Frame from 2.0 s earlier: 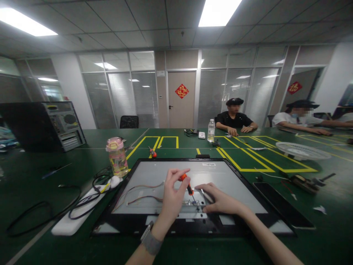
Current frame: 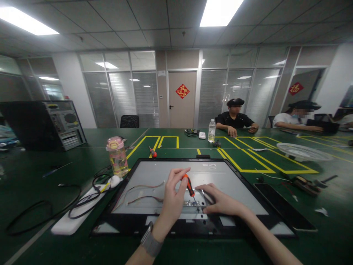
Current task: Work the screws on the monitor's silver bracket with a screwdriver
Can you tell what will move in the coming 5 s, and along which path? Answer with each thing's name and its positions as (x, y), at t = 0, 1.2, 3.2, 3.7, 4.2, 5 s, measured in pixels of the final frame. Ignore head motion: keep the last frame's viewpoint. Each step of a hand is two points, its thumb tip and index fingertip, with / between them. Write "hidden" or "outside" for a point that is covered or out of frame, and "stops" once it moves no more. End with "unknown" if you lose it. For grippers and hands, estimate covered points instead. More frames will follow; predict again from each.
orange and black screwdriver: (190, 188) (190, 188) (174, 187) stops
left hand: (186, 177)/(190, 171) (187, 178)/(192, 172) (172, 171)/(178, 170) (175, 172)/(179, 173) unknown

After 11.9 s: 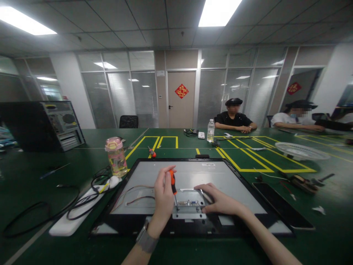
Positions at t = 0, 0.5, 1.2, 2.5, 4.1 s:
left hand: (168, 171)/(175, 168) (172, 171)/(178, 168) (177, 174)/(179, 173) unknown

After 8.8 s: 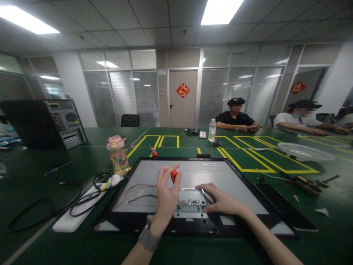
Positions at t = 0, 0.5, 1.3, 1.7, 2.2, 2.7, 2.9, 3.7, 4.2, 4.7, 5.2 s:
orange and black screwdriver: (176, 185) (177, 186) (177, 186) (177, 186) (176, 186) (175, 186) (176, 187) (178, 183) (186, 185) (186, 186) (189, 188)

